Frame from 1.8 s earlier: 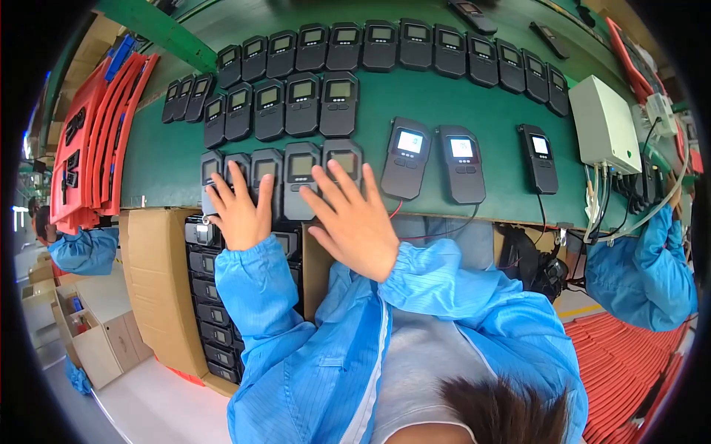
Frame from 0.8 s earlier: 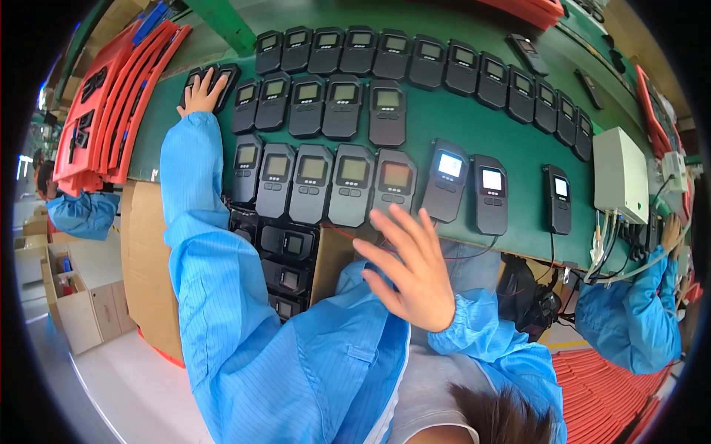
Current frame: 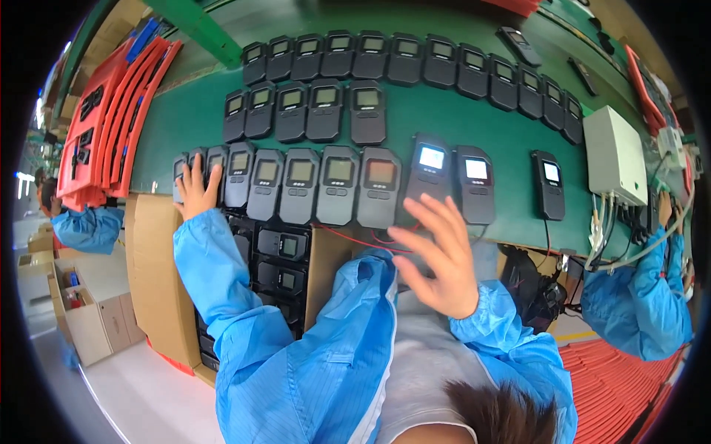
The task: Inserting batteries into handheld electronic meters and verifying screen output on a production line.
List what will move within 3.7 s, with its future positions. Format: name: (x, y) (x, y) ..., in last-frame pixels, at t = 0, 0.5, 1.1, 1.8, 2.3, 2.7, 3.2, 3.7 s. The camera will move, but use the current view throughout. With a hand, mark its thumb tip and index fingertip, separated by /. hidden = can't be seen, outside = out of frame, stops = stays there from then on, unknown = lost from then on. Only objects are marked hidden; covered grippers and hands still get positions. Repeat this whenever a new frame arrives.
group of three black meters: (201, 133) (206, 172) stops
black handheld meter: (548, 185) (548, 185) (514, 130) (531, 132) (531, 133) (531, 133) (531, 133) hidden
right hand: (402, 259)/(396, 231) (543, 195)/(569, 175) (502, 147)/(529, 114) (510, 144)/(546, 117) stops

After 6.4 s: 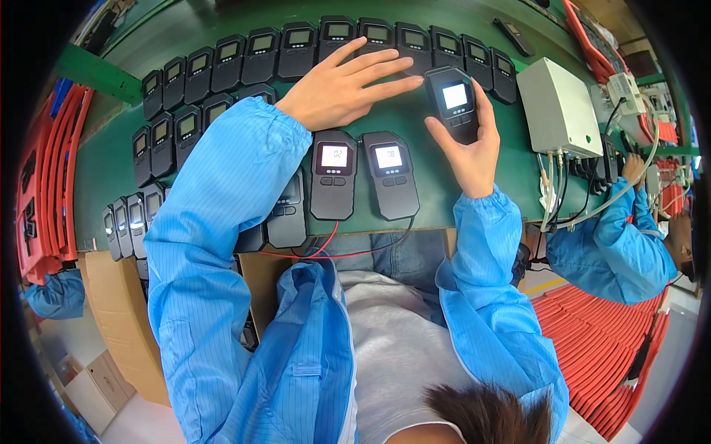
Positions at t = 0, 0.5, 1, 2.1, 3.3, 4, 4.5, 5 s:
black handheld meter: (452, 104) (452, 104) hidden (471, 104) (490, 110) (517, 101) (501, 53) (358, 1)
yellow-green dummy battery with lead: hidden hidden hidden hidden hidden hidden (456, 99) (440, 109)

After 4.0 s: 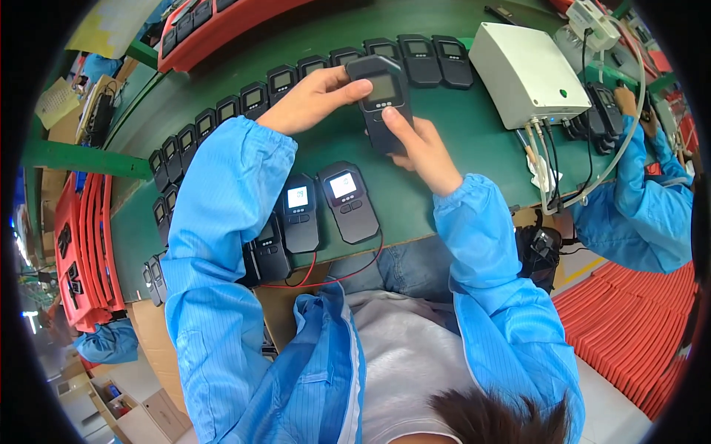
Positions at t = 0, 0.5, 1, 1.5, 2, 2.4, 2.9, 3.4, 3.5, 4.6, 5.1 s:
black handheld meter: (382, 102) (368, 51) (297, 43) stops
black handheld meter: (313, 68) (313, 68) (313, 68) (322, 89) (347, 105) (368, 118) (375, 121) (381, 125) (384, 115) (396, 116) (412, 127)
yellow-green dummy battery with lead: hidden (403, 106) (388, 123) (398, 104) (387, 119) hidden hidden hidden hidden hidden hidden
left hand: (373, 86)/(377, 84) (358, 36)/(355, 46) (287, 37)/(276, 36) (336, 114)/(338, 48) (360, 145)/(363, 58) (380, 161)/(374, 110) (374, 160)/(376, 139) (380, 159)/(387, 141) (382, 152)/(399, 126) (307, 100)/(304, 82) (309, 101)/(305, 80)
right hand: (384, 114)/(382, 119) (410, 102)/(398, 112) (405, 102)/(389, 109) (410, 106)/(406, 94) (399, 113)/(392, 112) (389, 123)/(385, 121) (370, 168)/(392, 135) (366, 164)/(389, 141) (371, 147)/(390, 131) (416, 113)/(416, 121) (430, 127)/(434, 139)

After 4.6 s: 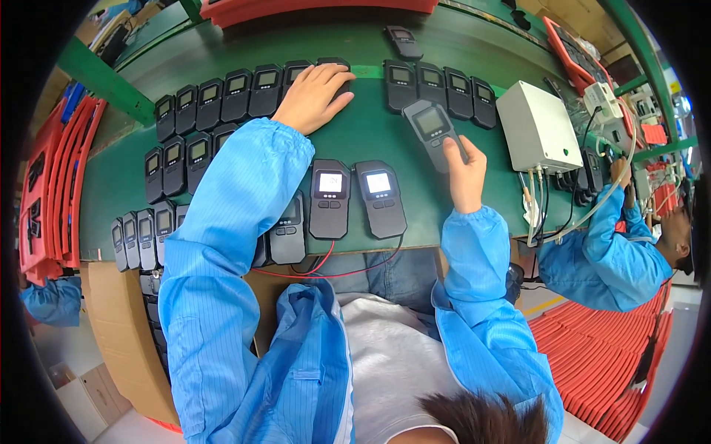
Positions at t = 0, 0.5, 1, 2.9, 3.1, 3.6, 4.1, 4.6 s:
black handheld meter: (433, 134) (443, 148) (438, 145) stops
right hand: (448, 137)/(443, 143) (456, 152)/(454, 163) (449, 153)/(449, 158) unknown

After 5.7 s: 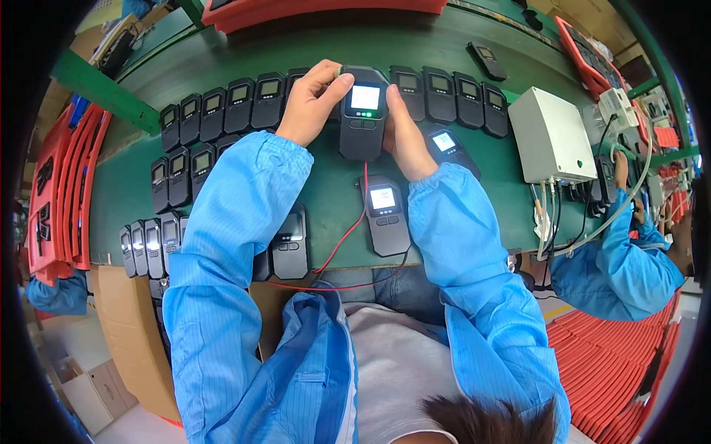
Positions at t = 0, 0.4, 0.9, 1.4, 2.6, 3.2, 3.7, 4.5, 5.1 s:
black handheld meter: (362, 113) (364, 111) (365, 106) (361, 99) (410, 50) stops
black handheld meter: hidden hidden hidden hidden (349, 88) (331, 112) (339, 116) (342, 138) (344, 142)
left hand: (350, 77)/(354, 82) (350, 77)/(357, 84) (357, 70)/(365, 81) (363, 60)/(358, 75) (339, 133)/(361, 51) (345, 148)/(309, 85) (349, 163)/(335, 91) (320, 108)/(334, 91) (337, 109)/(346, 102)
right hand: (393, 87)/(356, 103) (396, 89)/(354, 119) (408, 84)/(357, 110) (407, 85)/(375, 107) (391, 92)/(378, 90) (336, 153)/(344, 128) (335, 150)/(328, 128) (347, 152)/(336, 149) (353, 157)/(347, 153)

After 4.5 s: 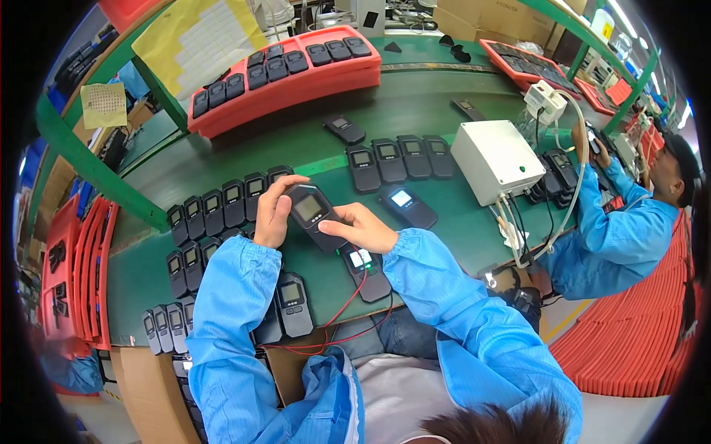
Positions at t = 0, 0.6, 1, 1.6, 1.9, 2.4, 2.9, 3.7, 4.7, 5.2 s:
black handheld meter: (317, 216) (319, 219) (324, 256) (320, 271) stops
black handheld meter: (366, 271) (366, 271) (367, 273) (333, 200) (338, 205) (353, 190) (320, 135) (334, 132) stops
black handheld meter: (279, 178) (279, 178) (279, 178) (279, 178) (279, 178) (279, 178) (279, 178) (287, 182) (321, 191) (330, 186)
green dummy battery with lead: hidden hidden hidden hidden hidden hidden (325, 191) (318, 197) (328, 213) (340, 211)
left hand: (294, 197)/(304, 181) (308, 195)/(315, 188) (319, 233)/(326, 229) (319, 229)/(322, 222) (312, 191)/(321, 193) (332, 185)/(327, 188) (295, 123)/(297, 136) (292, 189)/(272, 168) (315, 201)/(306, 175) (331, 206)/(312, 166)
right hand: (324, 227)/(316, 227) (329, 230)/(326, 228) (366, 278)/(367, 237) (339, 194)/(336, 189) (338, 185)/(331, 189) (354, 172)/(344, 175) (341, 183)/(325, 191) (331, 190)/(322, 198) (323, 221)/(334, 201) (326, 220)/(337, 188)

